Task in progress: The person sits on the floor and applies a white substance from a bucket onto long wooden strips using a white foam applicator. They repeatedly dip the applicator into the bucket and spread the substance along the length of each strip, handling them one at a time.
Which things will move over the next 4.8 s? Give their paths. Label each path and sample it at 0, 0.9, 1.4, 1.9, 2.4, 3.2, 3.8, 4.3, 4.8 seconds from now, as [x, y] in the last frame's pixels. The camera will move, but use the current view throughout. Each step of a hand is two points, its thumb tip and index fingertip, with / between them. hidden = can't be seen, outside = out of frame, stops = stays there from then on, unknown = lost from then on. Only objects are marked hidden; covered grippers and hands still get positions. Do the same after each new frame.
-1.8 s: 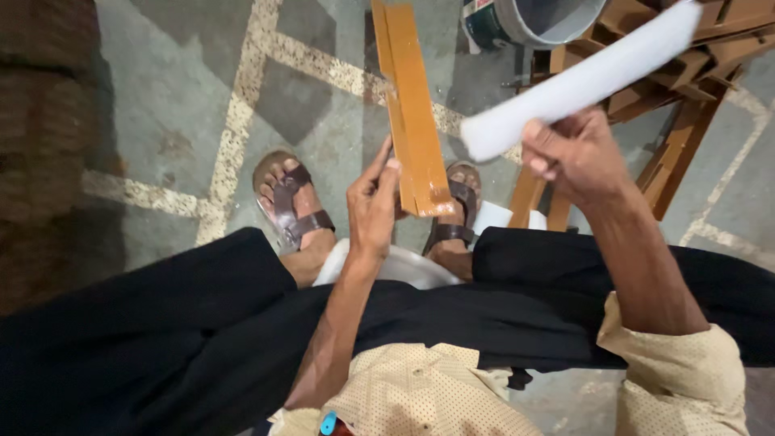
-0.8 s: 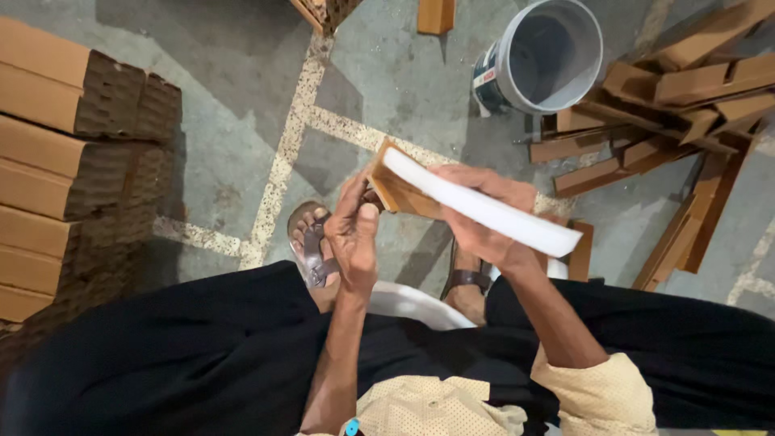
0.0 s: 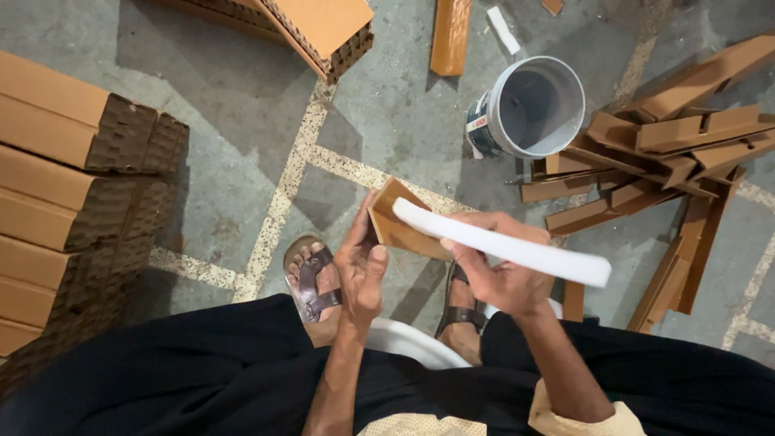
long white foam applicator: [501, 245] [499, 236] [538, 216] [528, 224] [531, 249] [519, 251] [522, 162] [401, 69] [395, 78]
notched brown angle strip: [402, 223] [429, 215] [450, 211] [449, 216] [450, 217] [461, 207] [411, 180] stops
left hand: [387, 249]/[372, 194] [407, 219]/[397, 180] [431, 211]/[426, 176] [424, 211]/[421, 176] [428, 213]/[425, 179] [437, 210]/[434, 181] [407, 210]/[423, 212] [401, 228]/[423, 228] [405, 229]/[419, 227]
right hand: [448, 238]/[452, 224] [470, 223]/[472, 207] [496, 207]/[503, 194] [495, 211]/[503, 194] [494, 227]/[505, 211] [496, 227]/[497, 215] [489, 163]/[495, 154] [410, 85]/[403, 75] [413, 106]/[403, 99]

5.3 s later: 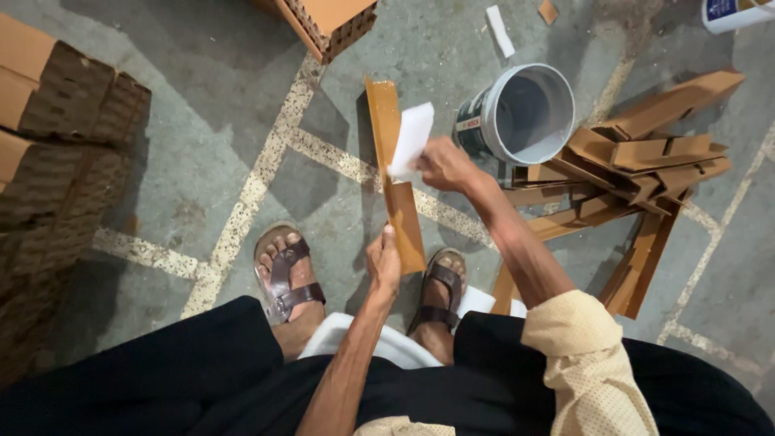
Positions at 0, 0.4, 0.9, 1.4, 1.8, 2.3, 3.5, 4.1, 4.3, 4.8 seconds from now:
long white foam applicator: [411, 138] [408, 86] [440, 95] [422, 123] [600, 73] [515, 95] [495, 160] [450, 168] [463, 158] [452, 156]
notched brown angle strip: [395, 179] [395, 177] [393, 172] [394, 176] [408, 178] [422, 172] [415, 172] stops
left hand: [388, 229]/[402, 236] [387, 229]/[401, 240] [381, 230]/[399, 239] [384, 231]/[399, 230] [391, 231]/[405, 224] [398, 228]/[412, 229] [402, 220]/[415, 219] stops
right hand: [422, 165]/[410, 159] [418, 109]/[411, 102] [431, 130]/[424, 124] [429, 149]/[414, 145] [551, 100]/[552, 84] [511, 110]/[513, 98] [484, 196]/[482, 185] [440, 181]/[436, 170] [447, 173]/[449, 170] [437, 178]/[440, 172]

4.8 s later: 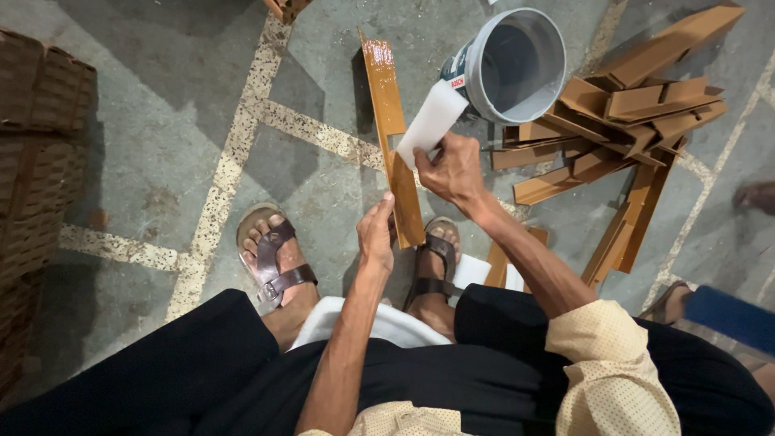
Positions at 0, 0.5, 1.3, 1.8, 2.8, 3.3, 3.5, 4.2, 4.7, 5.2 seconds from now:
long white foam applicator: [432, 122] [418, 139] [426, 208] [450, 164] [687, 128] [667, 113] [675, 108] [714, 84] [582, 33] [633, 63]
notched brown angle strip: [391, 143] [390, 140] [386, 137] [381, 136] outside stops
notched brown angle strip: [499, 260] [499, 260] [499, 260] [499, 260] [499, 260] [492, 252] [508, 248] [424, 166] [400, 178] [385, 148]
white foam square: [471, 271] [471, 271] [471, 271] [471, 271] [471, 271] [471, 271] [465, 268] [492, 232] [508, 228] [508, 228]
white foam square: [515, 277] [515, 277] [515, 277] [515, 277] [515, 277] [515, 277] [518, 277] [556, 220] stops
left hand: [387, 197]/[401, 199] [383, 195]/[397, 198] [378, 190]/[392, 190] [373, 186]/[391, 185] [348, 101]/[369, 123] [483, 241]/[474, 221] [480, 217]/[474, 211] [414, 162]/[413, 160] [395, 193]/[408, 193] [370, 230]/[356, 188]
right hand: [419, 148]/[421, 140] [423, 169]/[409, 157] [446, 241]/[431, 225] [455, 199]/[443, 184] [643, 160]/[647, 141] [653, 133]/[658, 116] [668, 124]/[671, 112] [665, 109]/[661, 98] [554, 74]/[553, 59] [598, 94]/[595, 90]

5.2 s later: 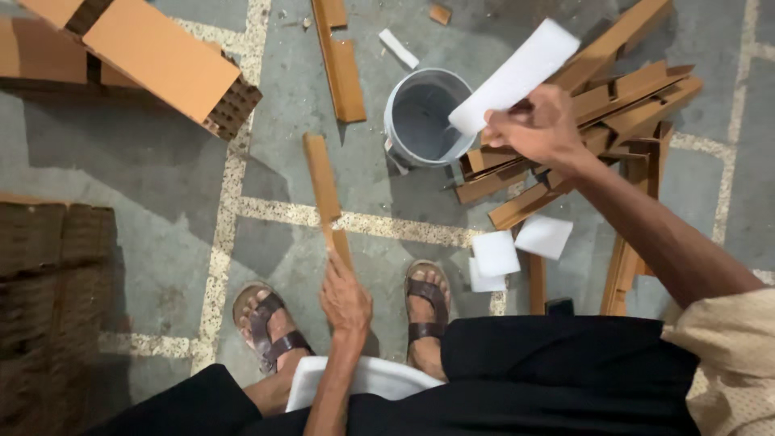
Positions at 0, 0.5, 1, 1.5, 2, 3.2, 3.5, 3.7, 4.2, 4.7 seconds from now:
long white foam applicator: [513, 78] [496, 78] [505, 71] [490, 65] [493, 50] [465, 76] [451, 73] [437, 76] [425, 101] [416, 102]
notched brown angle strip: [328, 212] [326, 201] [370, 211] [364, 197] [368, 194] [373, 198] [371, 197] [371, 201] [343, 248] [332, 252]
left hand: [354, 282]/[328, 248] [340, 276]/[322, 253] [395, 276]/[363, 244] [390, 226]/[359, 196] [406, 225]/[364, 192] [396, 238]/[364, 214] [388, 236]/[363, 213] [390, 238]/[361, 215] [355, 275]/[335, 271] [343, 292]/[348, 277]
right hand: [491, 114]/[492, 109] [479, 114]/[478, 109] [486, 108]/[485, 105] [473, 107]/[476, 113] [471, 86]/[472, 90] [460, 106]/[459, 90] [453, 102]/[453, 88] [439, 100]/[441, 89] [435, 112]/[423, 102] [424, 118]/[432, 126]

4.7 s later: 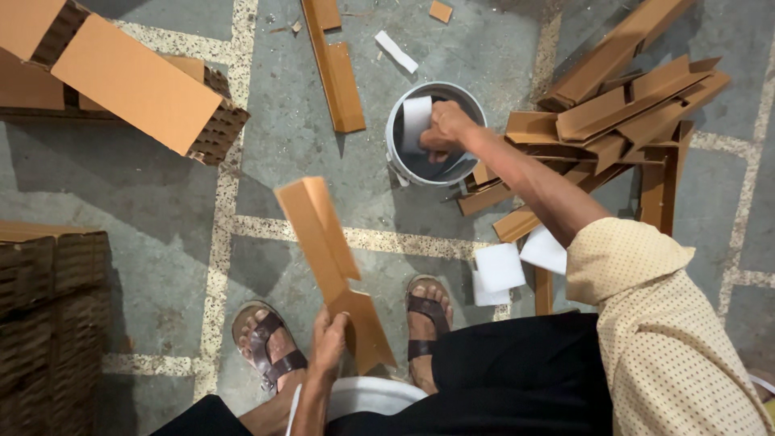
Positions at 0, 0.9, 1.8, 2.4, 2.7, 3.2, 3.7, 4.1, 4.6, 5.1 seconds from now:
long white foam applicator: [417, 122] [474, 100] [498, 119] [524, 140] [630, 94] [596, 95] [536, 144] [503, 182] [495, 183] [459, 233]
notched brown angle strip: [334, 276] [320, 247] [427, 252] [440, 254] [445, 253] [448, 251] [438, 250] [432, 244] [429, 243] [400, 226]
left hand: [346, 314]/[351, 298] [347, 311]/[369, 294] [389, 356]/[424, 313] [393, 371]/[428, 313] [397, 365]/[427, 307] [402, 367]/[426, 304] [396, 368]/[428, 304] [395, 358]/[422, 299] [399, 350]/[420, 296] [379, 352]/[412, 287]
right hand: [425, 139]/[433, 146] [480, 99]/[478, 106] [481, 162]/[483, 153] [504, 142]/[518, 96] [556, 116]/[579, 83] [533, 130]/[539, 115] [491, 181]/[491, 163] [470, 218]/[462, 202] [470, 225]/[462, 207] [437, 255]/[425, 238]

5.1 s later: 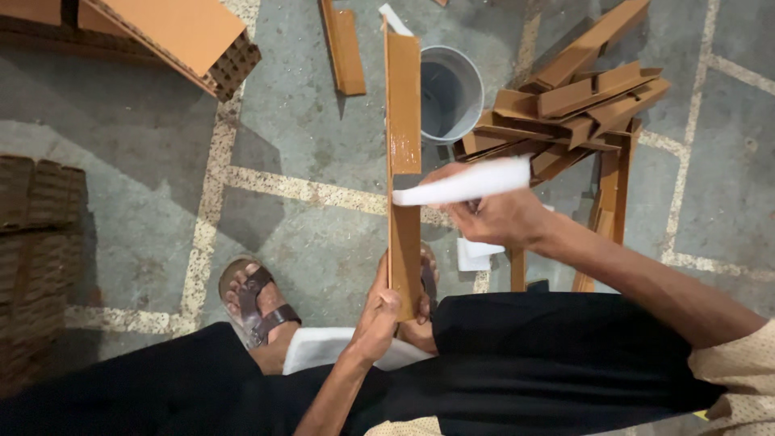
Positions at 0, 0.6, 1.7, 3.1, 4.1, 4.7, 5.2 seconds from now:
long white foam applicator: [463, 183] [414, 269] [366, 196] [380, 174] [370, 171] [361, 182] [392, 241]
notched brown angle strip: [403, 177] [345, 188] [354, 219] [348, 210] [344, 202] [347, 202] [331, 192]
left hand: [383, 294]/[407, 244] [339, 276]/[369, 236] [352, 260]/[369, 259] [354, 256]/[369, 249] [350, 255]/[366, 250] [360, 254]/[369, 246] [349, 249]/[360, 239]
right hand: [440, 204]/[429, 188] [412, 284]/[385, 280] [376, 212]/[356, 206] [381, 203]/[370, 198] [376, 190]/[367, 188] [369, 203]/[358, 196] [405, 266]/[392, 259]

